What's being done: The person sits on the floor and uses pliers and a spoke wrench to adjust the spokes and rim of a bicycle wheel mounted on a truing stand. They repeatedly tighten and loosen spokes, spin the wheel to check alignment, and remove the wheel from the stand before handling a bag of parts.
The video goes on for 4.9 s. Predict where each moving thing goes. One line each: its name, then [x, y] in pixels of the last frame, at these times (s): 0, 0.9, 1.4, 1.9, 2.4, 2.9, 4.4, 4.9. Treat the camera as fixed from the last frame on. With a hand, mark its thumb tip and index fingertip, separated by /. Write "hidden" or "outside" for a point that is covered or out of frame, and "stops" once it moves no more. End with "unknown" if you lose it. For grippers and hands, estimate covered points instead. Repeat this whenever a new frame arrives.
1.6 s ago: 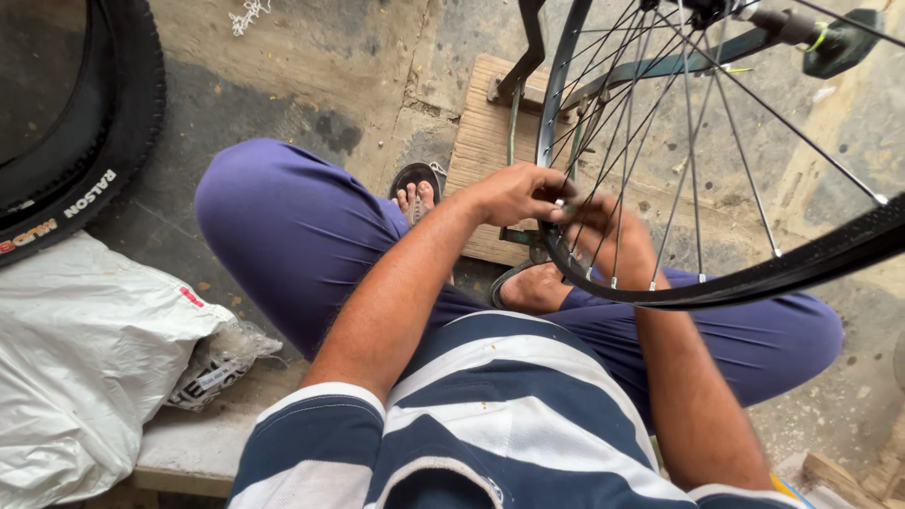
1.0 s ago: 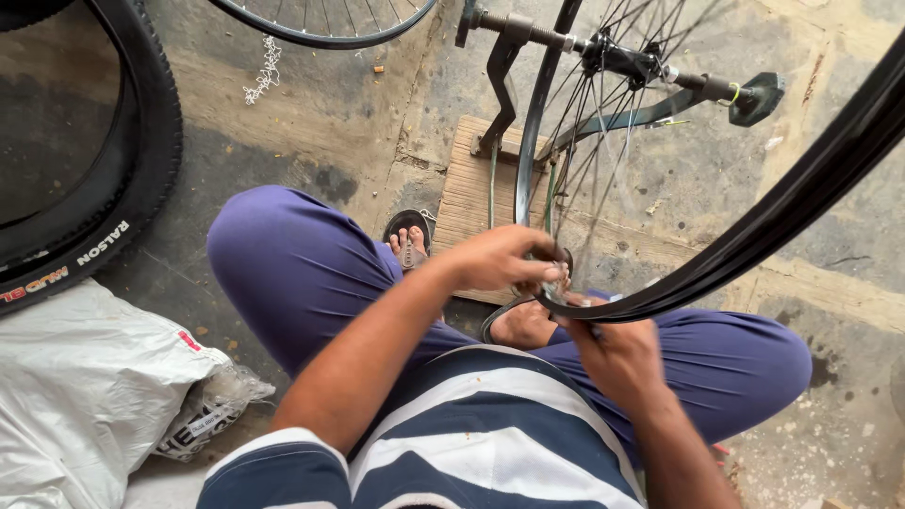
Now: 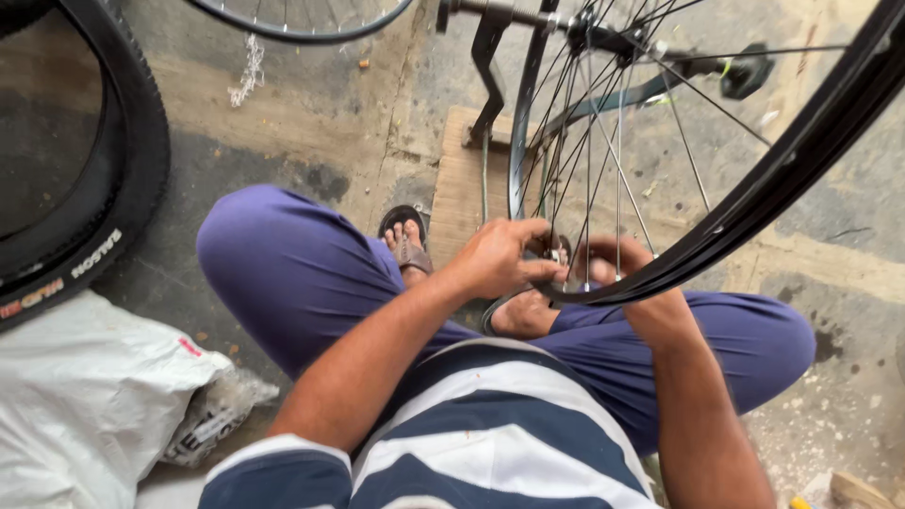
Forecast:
black spoked bicycle wheel: [665, 99] [650, 125] [650, 110] [643, 119] [643, 124] [642, 124] [659, 143] [655, 149]
small round metal spoke wrench: [557, 254] [543, 251] [544, 252] [531, 232] [530, 241] [537, 248] [540, 237] [579, 199]
left hand: [564, 275]/[557, 254] [550, 232]/[560, 218] [559, 255]/[535, 229] [533, 223]/[542, 214] [538, 240]/[529, 232] [548, 255]/[549, 250] [576, 219]/[575, 203] [542, 290]/[548, 269]
right hand: [588, 276]/[580, 256] [544, 268]/[552, 245] [541, 290]/[546, 279] [551, 300]/[552, 292] [561, 302]/[565, 287] [557, 300]/[564, 284] [522, 237]/[518, 212] [573, 211]/[582, 186]

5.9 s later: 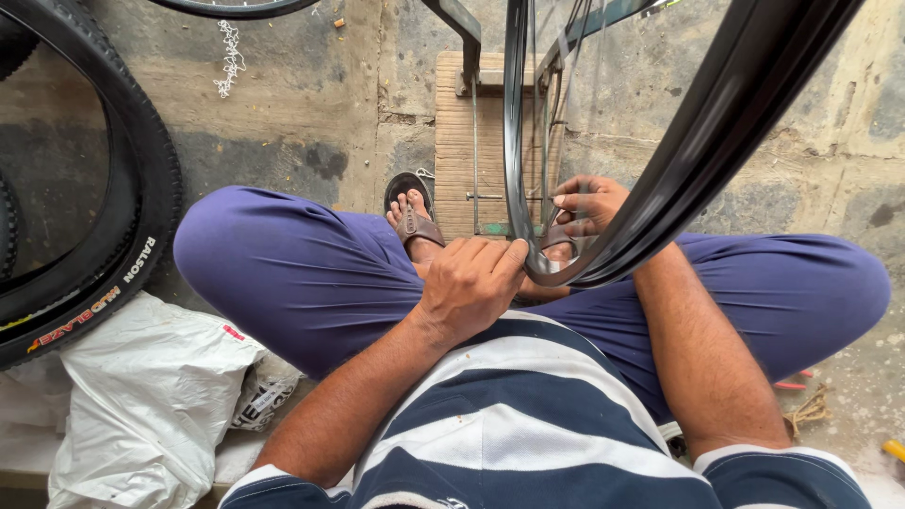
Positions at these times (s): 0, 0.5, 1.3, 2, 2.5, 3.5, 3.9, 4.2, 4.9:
black spoked bicycle wheel: [643, 92] [640, 89] [625, 57] [625, 33] [620, 44] [616, 48] [611, 44] [617, 15] [596, 15]
small round metal spoke wrench: [564, 206] [577, 210] [562, 178] [519, 191] [516, 203] [525, 201] [515, 211] [527, 213] [523, 228]
left hand: [524, 269]/[522, 243] [526, 269]/[523, 243] [496, 153]/[492, 151] [533, 149]/[522, 122] [531, 153]/[521, 123] [513, 163]/[517, 155] [516, 192]/[531, 171] [526, 226]/[529, 204] [530, 250]/[538, 230]
right hand: [557, 199]/[557, 196] [573, 165]/[561, 201] [555, 165]/[553, 152] [528, 191]/[524, 173] [532, 201]/[515, 182] [532, 198]/[534, 174] [530, 216]/[527, 195] [541, 258]/[543, 247] [533, 271]/[532, 257]

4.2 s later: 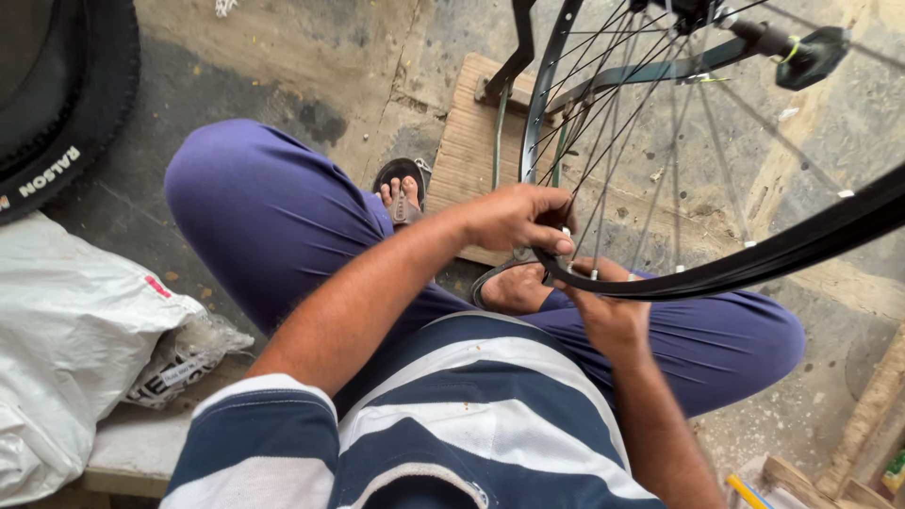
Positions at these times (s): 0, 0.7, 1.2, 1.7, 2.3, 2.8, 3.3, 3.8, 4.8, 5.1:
black spoked bicycle wheel: [693, 92] [708, 90] [707, 69] [714, 7] [673, 10] [740, 63] [684, 147] [684, 149] [666, 152] [665, 148]
small round metal spoke wrench: [564, 236] [574, 249] [542, 219] [541, 217] hidden hidden [592, 192] stops
left hand: [563, 247]/[564, 228] [581, 270]/[584, 253] [542, 231]/[542, 203] [557, 224]/[537, 203] [547, 224]/[525, 198] [613, 236]/[605, 210] [542, 276]/[546, 259] [540, 281]/[548, 258] [513, 211]/[503, 211] [520, 203]/[521, 197]
right hand: [563, 279]/[566, 270] [583, 289]/[585, 277] [581, 291]/[581, 284] [563, 273]/[569, 254] [571, 229]/[564, 219] [533, 189]/[532, 180] [602, 187]/[605, 171] [598, 193]/[602, 178] [594, 196]/[598, 180] [593, 189]/[597, 173]

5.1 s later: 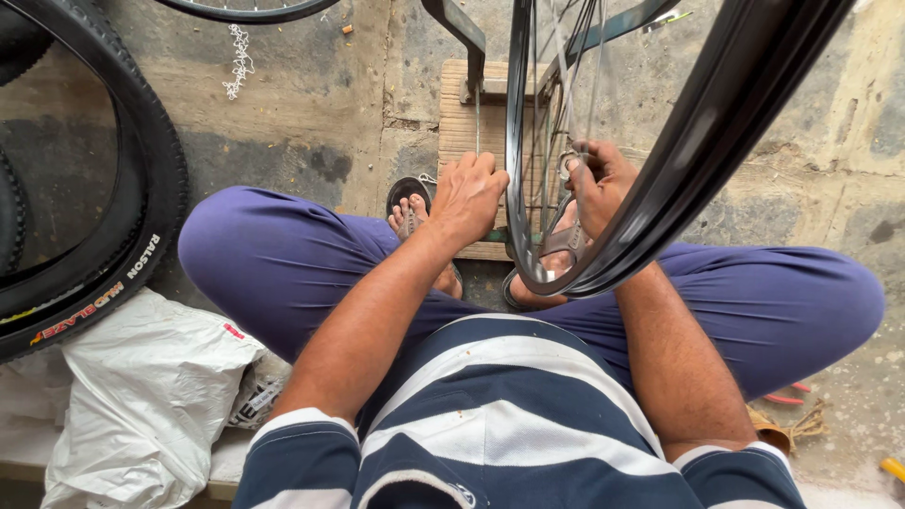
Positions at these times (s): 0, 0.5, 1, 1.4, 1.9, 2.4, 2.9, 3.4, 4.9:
small round metal spoke wrench: [570, 165] [570, 163] [567, 164] [565, 164] [571, 166] [574, 162] [572, 164] [572, 164] [550, 189]
left hand: [498, 193]/[500, 187] [499, 192]/[498, 190] [493, 192]/[498, 181] [603, 312]/[573, 259] [504, 283]/[491, 272] [488, 259]/[475, 250] [496, 199]/[493, 205] [496, 202]/[492, 206] [517, 244]/[512, 228]
right hand: [573, 159]/[577, 140] [574, 156]/[578, 138] [571, 158]/[574, 141] [569, 157]/[570, 139] [575, 162]/[577, 144] [575, 156]/[577, 137] [574, 153]/[576, 132] [573, 158]/[576, 139] [554, 187]/[552, 169]

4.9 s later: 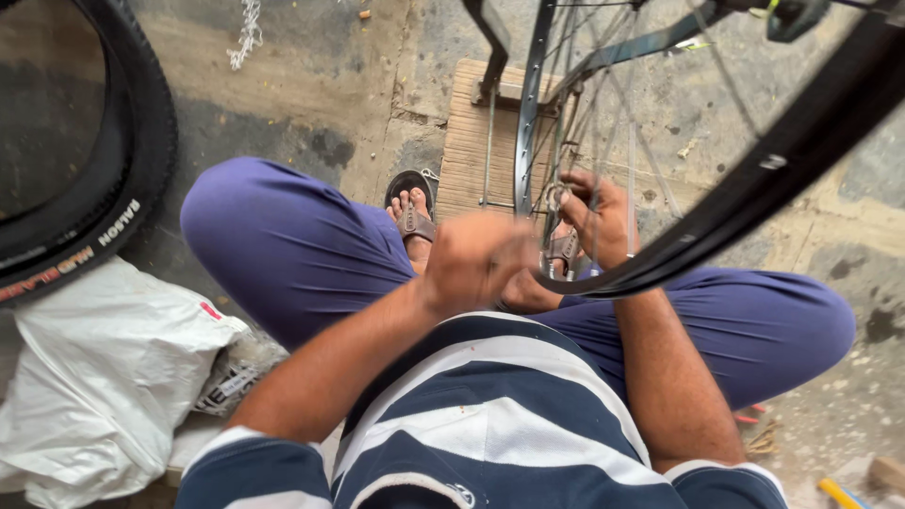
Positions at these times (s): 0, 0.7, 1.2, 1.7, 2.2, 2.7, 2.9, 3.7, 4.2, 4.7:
black spoked bicycle wheel: [672, 92] [662, 79] [667, 50] [641, 100] [628, 106] [644, 107] [655, 88] [654, 118] [664, 121] outside
small round metal spoke wrench: [557, 195] [532, 205] [546, 211] [533, 196] [533, 211] [532, 216] [530, 240] [563, 187] [535, 196] [531, 187]
left hand: [533, 242]/[529, 226] [539, 204]/[540, 182] [552, 220]/[543, 200] [539, 210]/[545, 193] [539, 225]/[540, 196] [558, 225]/[533, 201] [534, 243]/[552, 220] [526, 294]/[529, 258] [528, 298]/[539, 267] [529, 286]/[541, 259]
right hand: [562, 194]/[560, 176] [539, 216]/[546, 198] [527, 259]/[539, 246] [538, 278]/[543, 271] [551, 283]/[554, 280] [547, 292]/[549, 281] [567, 299]/[571, 288] [547, 194]/[551, 172] [526, 207]/[534, 184] [512, 194]/[530, 174]

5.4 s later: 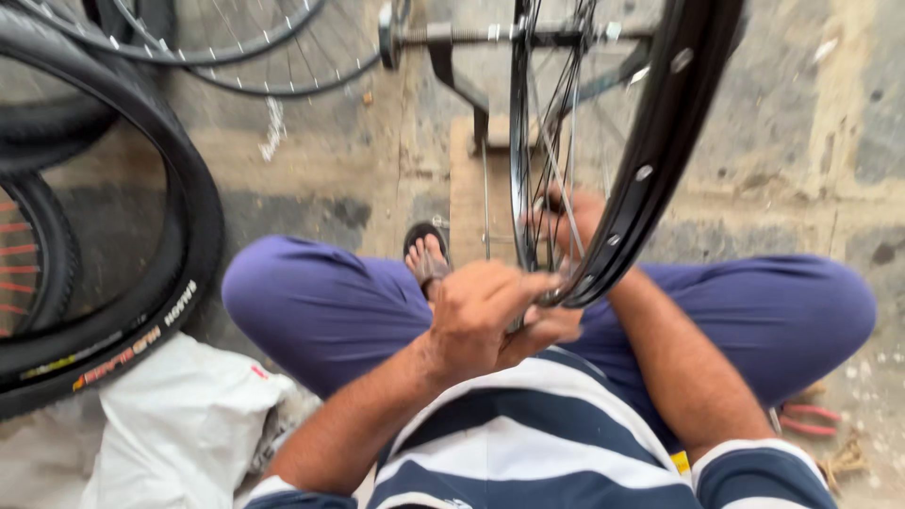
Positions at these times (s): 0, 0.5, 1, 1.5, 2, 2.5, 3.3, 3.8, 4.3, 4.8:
black spoked bicycle wheel: [611, 99] [629, 129] [631, 132] [635, 129] [635, 131] [626, 100] [612, 77] [615, 104] [615, 105] [634, 110]
small round metal spoke wrench: [539, 206] [586, 180] [583, 181] [582, 181] [575, 186] [535, 228] [538, 233] [547, 241] [544, 254] [553, 225]
left hand: [570, 329]/[552, 283] [532, 294]/[525, 268] [538, 302]/[533, 272] [532, 294]/[533, 272] [539, 306]/[536, 279] [532, 193]/[535, 181] [553, 238]/[544, 220] [563, 250]/[541, 228] [551, 275]/[550, 252] [538, 204]/[534, 199]
right hand: [525, 214]/[539, 196] [570, 187]/[586, 166] [568, 187]/[584, 167] [564, 188]/[581, 166] [560, 195]/[572, 169] [529, 234]/[532, 205] [541, 285]/[538, 272] [550, 294]/[549, 284] [572, 272]/[566, 252] [555, 238]/[555, 212]

